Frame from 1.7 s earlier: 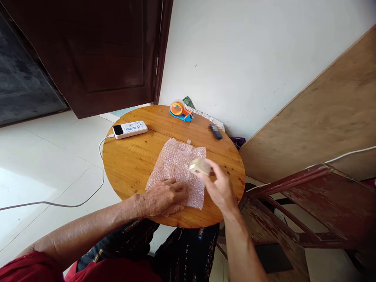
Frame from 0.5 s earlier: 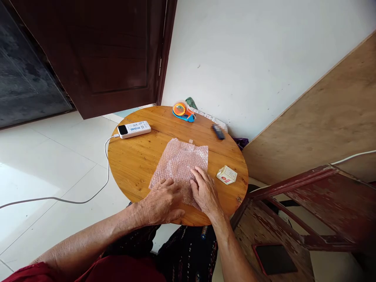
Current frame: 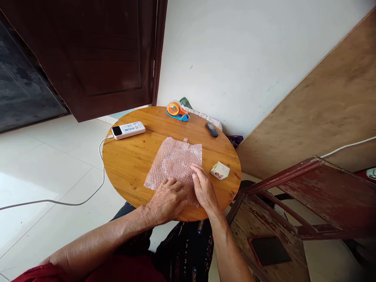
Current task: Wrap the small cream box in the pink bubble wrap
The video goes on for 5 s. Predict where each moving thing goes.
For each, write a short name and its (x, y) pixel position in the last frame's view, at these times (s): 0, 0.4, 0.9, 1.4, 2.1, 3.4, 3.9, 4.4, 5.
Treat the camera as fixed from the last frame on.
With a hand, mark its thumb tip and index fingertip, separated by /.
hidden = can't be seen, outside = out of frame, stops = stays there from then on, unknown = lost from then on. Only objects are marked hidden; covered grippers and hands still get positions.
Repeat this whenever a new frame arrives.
small cream box: (220, 171) (220, 171) (222, 166) (181, 167) (180, 168) (180, 168) (183, 166) (182, 167) (184, 173)
pink bubble wrap sheet: (176, 168) (176, 169) (176, 169) (176, 169) (176, 169) (178, 170) (184, 160) (182, 158) (184, 164)
left hand: (187, 200)/(185, 197) (192, 207)/(189, 195) (192, 208)/(188, 196) (180, 200)/(183, 186) (166, 189)/(168, 181) (162, 193)/(163, 196) (171, 166)/(172, 167) (178, 168)/(175, 163) (178, 166)/(177, 168)
right hand: (195, 173)/(188, 166) (204, 174)/(199, 166) (212, 171)/(221, 160) (181, 174)/(183, 159) (181, 176)/(181, 162) (183, 175)/(183, 161) (201, 175)/(193, 161) (189, 169)/(191, 173) (190, 173)/(191, 176)

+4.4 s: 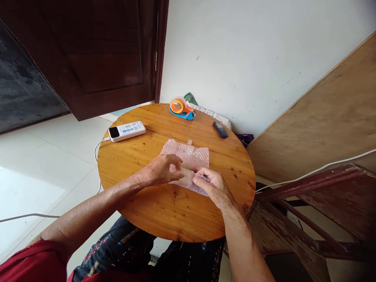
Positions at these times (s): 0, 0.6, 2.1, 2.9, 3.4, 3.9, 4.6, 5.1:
pink bubble wrap sheet: (186, 165) (189, 172) (185, 170) (188, 169) (197, 179) (198, 178) (195, 172) (191, 170)
left hand: (181, 177)/(178, 171) (182, 175)/(180, 177) (162, 171)/(164, 162) (178, 172)/(176, 171) (182, 186)/(183, 190) (185, 187)/(184, 187) (188, 187)/(188, 184) (192, 190)/(194, 172)
right hand: (194, 178)/(196, 182) (195, 183)/(197, 187) (184, 188)/(180, 180) (184, 186)/(180, 179) (206, 194)/(205, 183) (202, 187)/(215, 174) (193, 176)/(205, 163) (196, 186)/(200, 163)

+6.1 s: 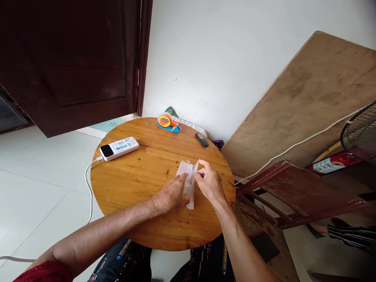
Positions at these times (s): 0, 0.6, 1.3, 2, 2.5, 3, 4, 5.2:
pink bubble wrap sheet: (187, 180) (186, 181) (184, 174) (186, 183) (184, 191) (181, 186) (182, 186) (183, 184)
left hand: (186, 197)/(186, 173) (185, 196)/(192, 192) (182, 188)/(189, 183) (178, 186)/(177, 169) (177, 197)/(186, 182) (184, 190)/(185, 179) (183, 181)/(180, 166) (181, 178)/(182, 178)
right hand: (195, 173)/(195, 160) (194, 175)/(193, 167) (184, 161)/(186, 163) (191, 182)/(191, 184) (189, 195)/(183, 188) (185, 181)/(184, 183) (186, 179)/(178, 177) (184, 187)/(179, 180)

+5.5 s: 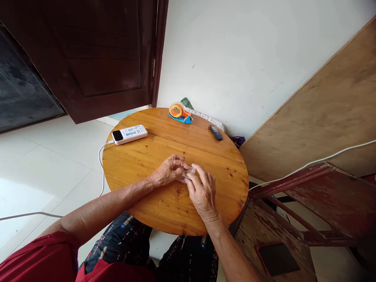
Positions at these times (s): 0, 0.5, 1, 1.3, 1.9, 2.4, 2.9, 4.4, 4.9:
small cream box: hidden (188, 174) (187, 174) (187, 173) (186, 173) (186, 173) hidden (188, 183) (187, 181)
left hand: (186, 169)/(188, 170) (184, 169)/(187, 170) (185, 169)/(188, 169) (184, 168)/(187, 168) (168, 154)/(169, 147) (170, 159)/(172, 156) (181, 173)/(181, 156) (184, 170)/(186, 165) (182, 167)/(185, 157)
right hand: (188, 177)/(186, 175) (198, 179)/(193, 173) (193, 177)/(190, 167) (190, 175)/(186, 167) (210, 176)/(209, 167) (203, 176)/(201, 175) (192, 174)/(189, 170) (196, 154)/(200, 148) (184, 161)/(188, 165)

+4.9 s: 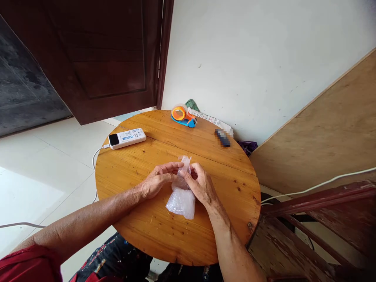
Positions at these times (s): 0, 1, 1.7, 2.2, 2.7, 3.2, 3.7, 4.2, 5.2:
small cream box: (185, 193) (183, 190) (182, 186) (182, 186) (182, 186) (182, 186) (182, 186) (191, 183) (227, 187)
pink bubble wrap sheet: (182, 192) (182, 176) (182, 176) (185, 178) (183, 193) (180, 197) (179, 199) (170, 203) (170, 203)
left hand: (179, 178)/(185, 166) (171, 162)/(167, 163) (165, 158)/(161, 147) (177, 176)/(176, 167) (176, 260)/(178, 247) (182, 227)/(190, 227) (191, 245)/(190, 223) (193, 247)/(193, 222) (178, 200)/(180, 189)
right hand: (183, 170)/(187, 174) (208, 161)/(206, 166) (207, 167)/(207, 167) (208, 167)/(208, 164) (208, 166)/(208, 163) (206, 168)/(208, 164) (210, 166)/(208, 163) (195, 189)/(194, 174) (197, 200)/(191, 190)

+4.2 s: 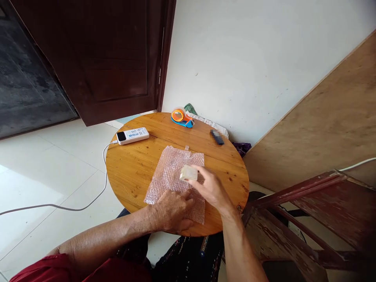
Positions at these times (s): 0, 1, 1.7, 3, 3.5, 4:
small cream box: (189, 173) (219, 175) (218, 175) (178, 174) stops
left hand: (191, 224)/(191, 206) (178, 187)/(179, 178) (176, 224)/(180, 207) (176, 225)/(181, 205) stops
right hand: (192, 177)/(191, 165) (194, 187)/(189, 180) (215, 175)/(222, 166) (179, 180)/(182, 165) (183, 173)/(182, 168) (181, 179)/(182, 165)

